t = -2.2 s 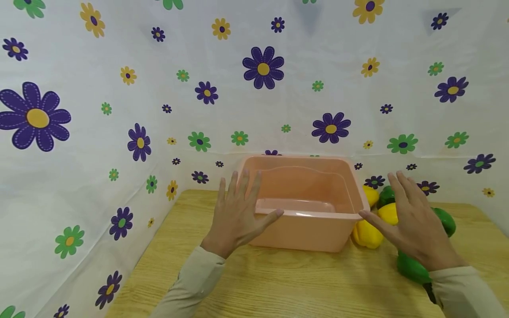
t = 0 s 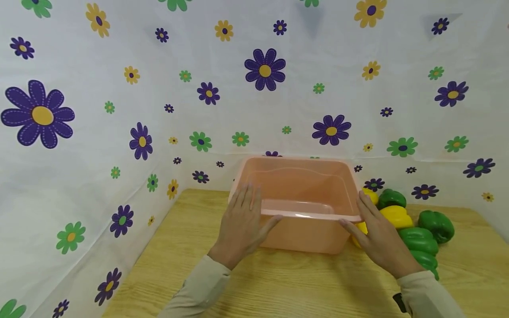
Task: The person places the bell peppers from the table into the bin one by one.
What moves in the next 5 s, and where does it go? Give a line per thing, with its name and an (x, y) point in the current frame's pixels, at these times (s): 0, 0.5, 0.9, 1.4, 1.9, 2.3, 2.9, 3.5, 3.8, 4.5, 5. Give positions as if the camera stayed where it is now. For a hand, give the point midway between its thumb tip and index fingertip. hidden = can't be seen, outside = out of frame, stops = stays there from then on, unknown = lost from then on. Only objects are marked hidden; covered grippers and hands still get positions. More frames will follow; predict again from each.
green bell pepper: (425, 264) (425, 264) (425, 264) (425, 264) (402, 263) (405, 265) (401, 230) (368, 185) (354, 187) (353, 190) (353, 191)
right hand: (335, 203) (334, 204) (346, 198) (387, 215) (392, 253) (395, 262) (394, 223) (363, 179) (347, 182) (342, 184) (341, 185)

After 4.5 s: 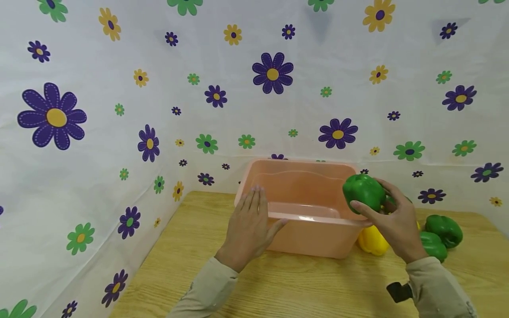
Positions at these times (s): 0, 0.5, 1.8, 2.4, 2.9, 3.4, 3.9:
green bell pepper: (364, 193) (363, 194) (321, 211) stops
long green bell pepper: (431, 246) (431, 246) (431, 246) (431, 246) (431, 246) (431, 246) (419, 246)
right hand: (350, 188) (349, 188) (346, 189) (382, 180) (398, 196) (403, 217) (405, 229)

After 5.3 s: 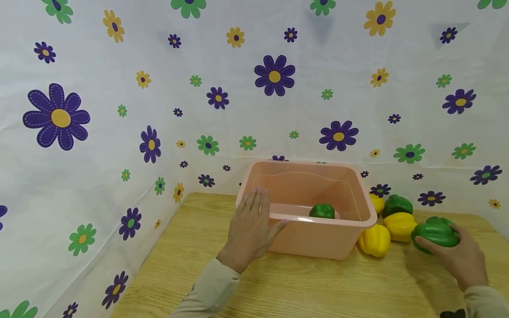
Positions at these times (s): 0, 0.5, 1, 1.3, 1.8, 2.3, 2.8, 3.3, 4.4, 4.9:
long green bell pepper: (435, 235) (427, 209) (399, 186) (377, 188) (368, 190) (369, 189) (368, 189) (289, 212) stops
right hand: (418, 225) (408, 198) (383, 180) (366, 182) (358, 185) (359, 184) (358, 184) (357, 183) (384, 183) (368, 208)

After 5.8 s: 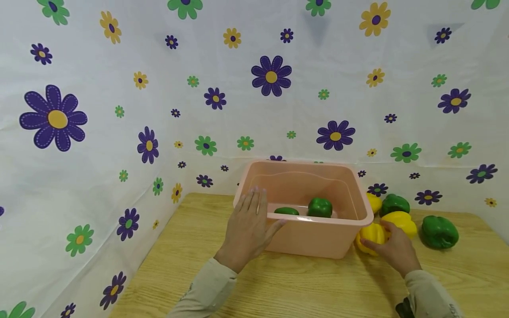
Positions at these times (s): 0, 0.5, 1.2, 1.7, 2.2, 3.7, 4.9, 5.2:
yellow bell pepper: (371, 238) (371, 237) (372, 236) (382, 226) (393, 204) (376, 186) (372, 187) (372, 187)
right hand: (356, 225) (356, 227) (357, 228) (367, 217) (381, 197) (363, 183) stops

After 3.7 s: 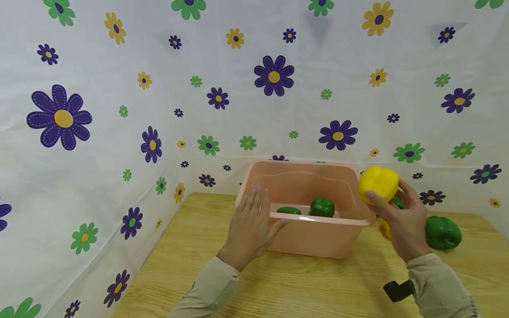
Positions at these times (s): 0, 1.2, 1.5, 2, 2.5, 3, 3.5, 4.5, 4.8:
yellow bell pepper: (379, 185) (374, 187) (374, 186) (363, 188) (353, 190) (297, 213) hidden hidden hidden

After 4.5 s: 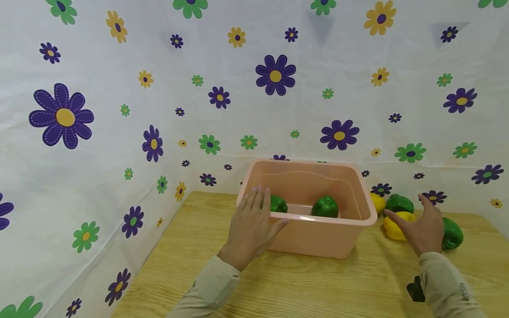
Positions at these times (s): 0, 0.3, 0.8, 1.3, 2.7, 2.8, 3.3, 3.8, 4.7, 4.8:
long yellow bell pepper: (398, 226) (398, 226) (398, 223) (400, 222) (405, 191) (404, 188) (393, 179) (381, 181) (373, 184) (373, 184)
right hand: (387, 200) (384, 209) (384, 215) (385, 217) (387, 185) (385, 181) (376, 172) (363, 175) (357, 181) (357, 182)

